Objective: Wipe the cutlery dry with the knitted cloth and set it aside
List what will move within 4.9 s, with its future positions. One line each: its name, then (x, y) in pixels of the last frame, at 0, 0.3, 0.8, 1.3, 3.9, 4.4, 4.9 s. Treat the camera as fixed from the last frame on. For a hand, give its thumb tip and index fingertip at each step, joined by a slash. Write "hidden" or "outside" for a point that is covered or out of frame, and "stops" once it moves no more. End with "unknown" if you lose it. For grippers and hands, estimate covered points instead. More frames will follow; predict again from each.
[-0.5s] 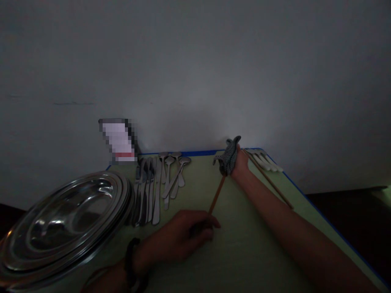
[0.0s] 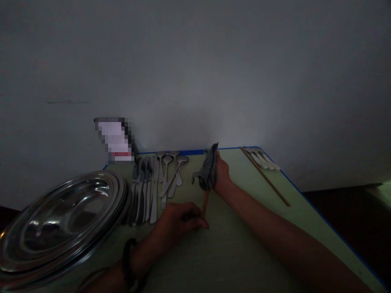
grey knitted cloth: (212, 166) (201, 173) (198, 168) (193, 173) (197, 176) hidden hidden
long wooden chopstick: (209, 186) (206, 168) (207, 163) (205, 164) (204, 171) (214, 181) (213, 156)
left hand: (205, 222)/(200, 223) (199, 207)/(198, 216) (196, 200)/(194, 216) (197, 200)/(193, 219) (196, 202)/(195, 216) (203, 217)/(194, 234) (198, 198)/(192, 221)

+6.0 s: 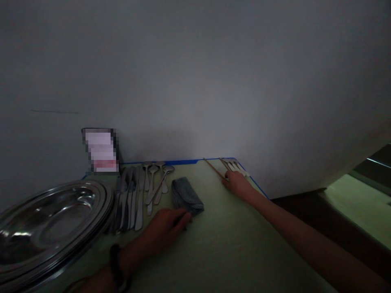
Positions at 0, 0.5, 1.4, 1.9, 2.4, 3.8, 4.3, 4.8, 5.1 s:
grey knitted cloth: (186, 195) (186, 195) (187, 196) (177, 198) (178, 188) (197, 174) (196, 174) (198, 172) (198, 171)
long wooden chopstick: (221, 175) (229, 176) (239, 183) stops
steel spoon: (161, 185) (161, 185) (161, 185) (161, 185) (165, 184) (170, 185) (170, 185) (162, 184) (166, 185)
left hand: (190, 216)/(186, 229) (191, 218)/(184, 231) (182, 209)/(183, 208) (168, 201)/(164, 186) (161, 199)/(165, 189) (163, 202)/(167, 190) (168, 198)/(163, 198) (165, 202)/(163, 206) (165, 202)/(163, 206)
right hand: (225, 181)/(226, 180) (234, 180)/(229, 178) (199, 194)/(194, 188) (180, 210)/(176, 193) (190, 193)/(182, 185) (206, 178)/(203, 173) (205, 178)/(203, 173) (206, 177)/(206, 172) (206, 172)/(207, 169)

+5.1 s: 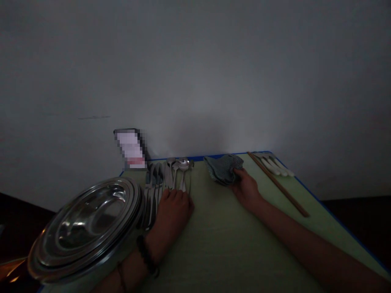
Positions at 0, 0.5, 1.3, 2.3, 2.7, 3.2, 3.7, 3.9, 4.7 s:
grey knitted cloth: (223, 169) (230, 167) (230, 173) (214, 180) (219, 183) (221, 190) stops
steel spoon: (189, 182) (204, 181) (206, 177) (212, 191) (212, 196) (209, 194) (210, 199) (210, 194) (208, 194)
left hand: (189, 200)/(187, 203) (192, 196)/(192, 208) (193, 194)/(193, 205) (203, 213)/(200, 222) (205, 212)/(205, 220) (200, 202)/(194, 220) (206, 211)/(201, 224) (203, 206)/(200, 222) (196, 202)/(196, 213)
right hand: (233, 169)/(234, 166) (236, 172)/(232, 165) (239, 163)/(231, 165) (222, 176)/(220, 169) (224, 173)/(220, 172) (219, 181)/(217, 177) (222, 175)/(219, 179) (221, 184)/(217, 178) (220, 176)/(219, 182)

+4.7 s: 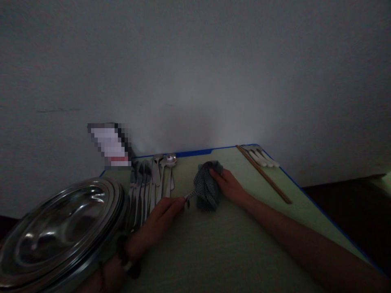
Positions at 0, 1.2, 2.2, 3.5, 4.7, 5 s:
grey knitted cloth: (207, 186) (211, 197) (214, 192) stops
left hand: (183, 200)/(184, 211) (176, 202)/(178, 214) (192, 208)/(187, 225) (193, 207)/(192, 222) (193, 208)/(187, 226) (194, 209)/(187, 226)
right hand: (208, 171)/(207, 178) (212, 191)/(203, 183) (217, 186)/(206, 175) (209, 176)/(203, 176) (209, 184)/(204, 178) (209, 183)/(205, 178)

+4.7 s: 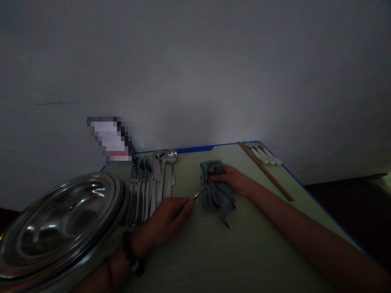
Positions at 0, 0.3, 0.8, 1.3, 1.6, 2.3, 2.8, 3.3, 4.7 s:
grey knitted cloth: (216, 188) (216, 187) (216, 187) (215, 186) (215, 186) (215, 186) (215, 186) (213, 181) (202, 177)
steel spoon: (203, 188) (203, 188) (203, 189) (201, 190) (201, 190) (202, 190) (202, 190) (201, 188) (190, 181)
left hand: (195, 204)/(188, 221) (195, 205)/(188, 221) (194, 205)/(189, 220) (194, 204)/(189, 220) (194, 206)/(190, 220) (195, 205)/(188, 220) (195, 205)/(189, 220) (195, 203)/(195, 208) (183, 194)/(181, 205)
right hand: (210, 180)/(205, 174) (210, 180)/(206, 174) (210, 179)/(205, 174) (210, 172)/(206, 171) (210, 172)/(206, 171) (209, 170)/(207, 171) (210, 171)/(207, 172) (210, 166)/(209, 170) (205, 158)/(203, 163)

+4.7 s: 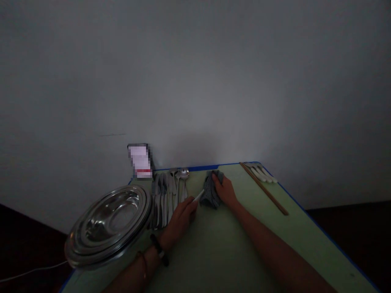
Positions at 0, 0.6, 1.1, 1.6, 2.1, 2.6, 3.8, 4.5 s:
steel spoon: (202, 192) (198, 190) (201, 185) (200, 184) (200, 185) (207, 189) (207, 197) (209, 195)
left hand: (198, 200)/(196, 211) (197, 199)/(199, 206) (196, 194)/(197, 206) (195, 196)/(196, 206) (192, 200)/(191, 201) (202, 202)/(204, 208) (202, 204)/(201, 218) (204, 204)/(202, 219)
right hand: (214, 174)/(212, 178) (207, 176)/(209, 184) (213, 174)/(212, 182) (222, 187)/(220, 181) (220, 180)/(217, 175) (222, 174)/(216, 179) (213, 185)/(212, 183) (216, 179)/(214, 184)

